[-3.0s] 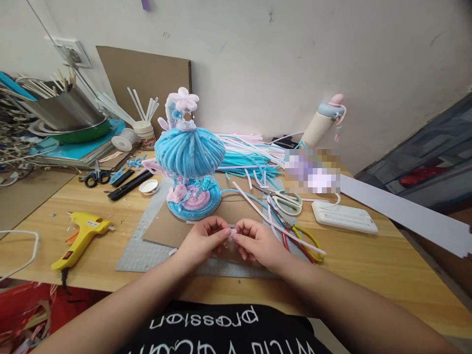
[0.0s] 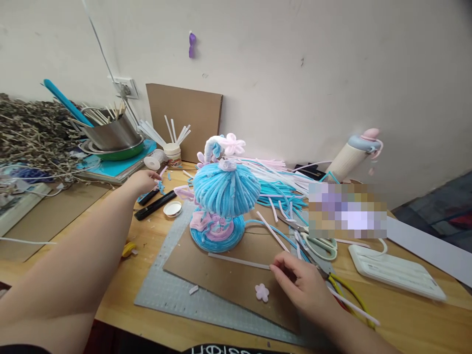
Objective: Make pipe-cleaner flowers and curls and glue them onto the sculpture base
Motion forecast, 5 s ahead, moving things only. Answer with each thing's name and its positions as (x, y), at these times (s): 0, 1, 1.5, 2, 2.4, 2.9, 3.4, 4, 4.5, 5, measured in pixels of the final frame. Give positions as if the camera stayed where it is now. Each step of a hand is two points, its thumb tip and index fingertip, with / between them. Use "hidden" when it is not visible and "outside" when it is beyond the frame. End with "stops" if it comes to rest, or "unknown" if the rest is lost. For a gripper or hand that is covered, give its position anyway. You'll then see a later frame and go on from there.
long white pipe cleaner: hidden (173, 161) (68, 143) (393, 262) (388, 314) (377, 261) (341, 257) (352, 283) (363, 297) (366, 313)
left hand: (163, 178)/(161, 175) (161, 157)/(158, 153) (116, 146)/(120, 145) (276, 329)/(286, 337) (293, 333)/(296, 347) (304, 281)/(294, 292) (289, 276)/(280, 285) (278, 268)/(272, 274) (277, 278)/(277, 286) (273, 276)/(272, 288)
right hand: (273, 266)/(276, 276) (270, 271)/(273, 279) (271, 273)/(273, 279) outside (321, 344)/(307, 325) (315, 282)/(305, 276) (297, 276)/(286, 272) (287, 282)/(283, 284) (291, 272)/(282, 274) (291, 285)/(281, 285)

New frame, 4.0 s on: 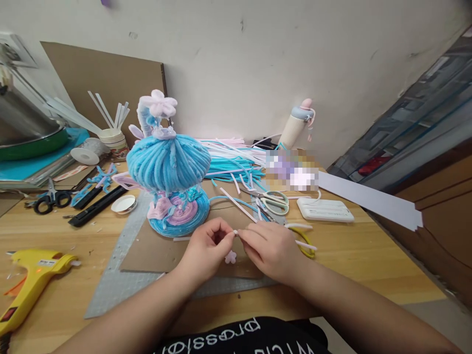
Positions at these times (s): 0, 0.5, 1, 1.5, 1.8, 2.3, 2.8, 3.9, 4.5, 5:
long white pipe cleaner: (294, 226) (300, 234) (303, 245) (278, 221) (247, 250) (247, 245) (284, 219) (293, 249) (249, 253) (247, 246)
left hand: (237, 233)/(232, 240) (237, 242)/(237, 250) (234, 243)/(233, 252) (234, 235)/(232, 243) (238, 242)/(233, 251) (242, 252)/(242, 263) (236, 244)/(235, 253) (236, 233)/(231, 238) (245, 238)/(243, 248) (237, 230)/(234, 239)
right hand: (246, 243)/(244, 246) (247, 233)/(240, 237) (247, 244)/(239, 247) (247, 251)/(241, 255) (252, 251)/(244, 253) (246, 232)/(244, 234) (247, 249)/(244, 254) (241, 247)/(239, 256) (246, 245)/(235, 243) (239, 238)/(237, 229)

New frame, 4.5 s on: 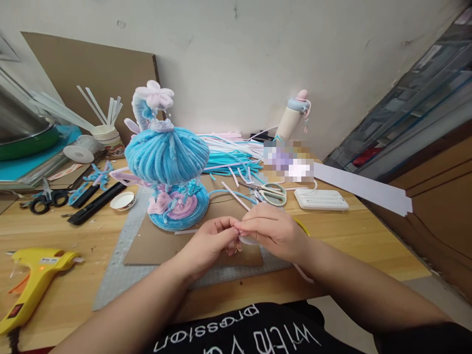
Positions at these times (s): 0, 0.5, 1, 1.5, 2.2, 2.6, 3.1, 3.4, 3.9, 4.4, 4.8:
long white pipe cleaner: (249, 241) (247, 235) (257, 228) (251, 229) (243, 230) (297, 250) (278, 281) (271, 273) (253, 268) (270, 275) (258, 235)
left hand: (245, 227)/(243, 237) (237, 219)/(234, 229) (233, 222)/(234, 211) (243, 230)/(243, 225) (241, 232)/(246, 232) (243, 245)/(248, 248) (231, 222)/(229, 224) (231, 219)/(227, 221) (231, 221)/(230, 220) (237, 229)/(236, 234) (238, 231)/(236, 231)
right hand: (246, 234)/(236, 232) (240, 227)/(237, 219) (239, 225)/(235, 232) (239, 228)/(242, 234) (243, 235)/(245, 237) (246, 243)/(251, 247) (241, 225)/(231, 227) (230, 222)/(233, 224) (228, 225)/(232, 220) (239, 231)/(239, 238) (249, 223)/(258, 237)

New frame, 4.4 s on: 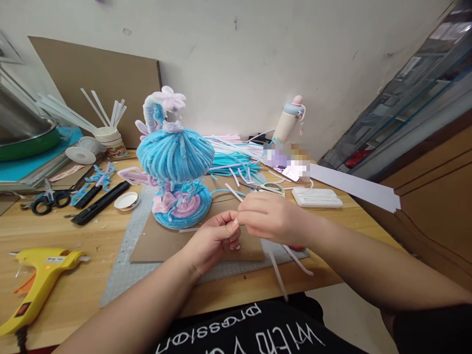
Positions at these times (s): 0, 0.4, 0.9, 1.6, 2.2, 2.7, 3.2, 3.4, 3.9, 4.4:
long white pipe cleaner: (274, 263) (263, 227) (251, 223) (253, 160) (250, 214) (246, 213) (245, 213) (246, 224) (292, 189) (273, 202)
left hand: (242, 222)/(241, 227) (244, 224)/(241, 225) (247, 257)/(246, 261) (248, 247)/(241, 248) (250, 248)/(257, 252) (255, 272)/(260, 271) (251, 269)/(262, 271) (249, 261)/(254, 272) (258, 238)/(251, 243) (272, 229)/(267, 235)
right hand: (245, 224)/(244, 231) (254, 216)/(262, 229) (252, 261)/(253, 259) (248, 246)/(248, 252) (254, 247)/(258, 248) (259, 261)/(267, 261) (263, 269)/(264, 267) (261, 272)/(259, 269) (255, 244)/(255, 246) (270, 234)/(274, 236)

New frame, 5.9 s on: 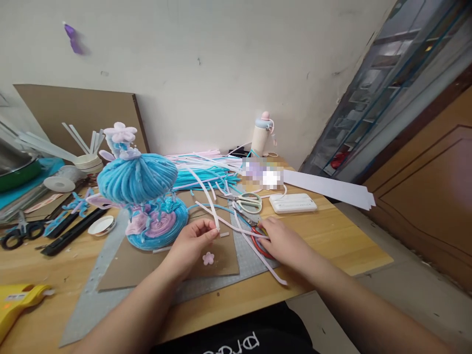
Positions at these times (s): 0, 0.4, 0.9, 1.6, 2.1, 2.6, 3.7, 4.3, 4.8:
long white pipe cleaner: (208, 196) (212, 199) (221, 200) (221, 194) (245, 201) (300, 212) (298, 238) (268, 237) (263, 231)
scissors with red and yellow handles: (258, 232) (257, 228) (271, 212) (265, 257) (259, 272) (264, 270) (250, 257) (248, 263) (248, 261)
left hand: (220, 229)/(216, 232) (223, 234)/(217, 236) (225, 236)/(219, 237) (222, 234)/(218, 236) (221, 242)/(224, 244) (220, 244)/(227, 247) (222, 238)/(219, 237) stops
right hand: (261, 235)/(260, 231) (262, 236)/(266, 231) (277, 226)/(277, 218) (272, 244)/(263, 277) (246, 267)/(256, 294) (246, 283)/(270, 285) (239, 269)/(253, 259) (234, 271)/(252, 275) (235, 275)/(255, 272)

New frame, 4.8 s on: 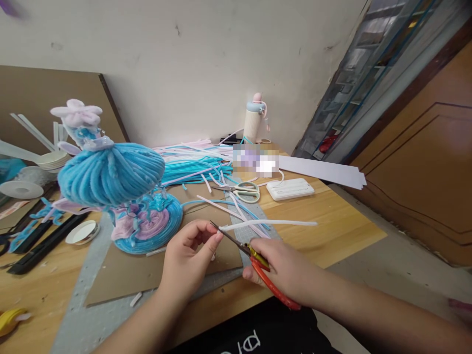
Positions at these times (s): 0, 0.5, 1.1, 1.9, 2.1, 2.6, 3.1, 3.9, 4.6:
long white pipe cleaner: (267, 222) (288, 211) (266, 214) (285, 243) (286, 229) (284, 232) (284, 230) (244, 213) (255, 186)
scissors with red and yellow handles: (254, 258) (253, 252) (248, 251) (247, 249) (246, 249) (243, 248) (243, 248) (246, 253) (245, 246)
left hand: (221, 233)/(217, 235) (221, 232)/(217, 234) (220, 228)/(215, 230) (219, 231)/(216, 231) (220, 230)/(215, 231) (220, 229)/(213, 231) (219, 230)/(212, 232) (216, 228)/(211, 226) (217, 231)/(218, 229)
right hand: (240, 272)/(260, 266) (239, 264)/(259, 262) (232, 259)/(253, 257) (233, 261)/(242, 252) (230, 260)/(247, 254) (227, 259)/(242, 249) (230, 262)/(244, 251) (232, 263)/(251, 271) (231, 257)/(249, 250)

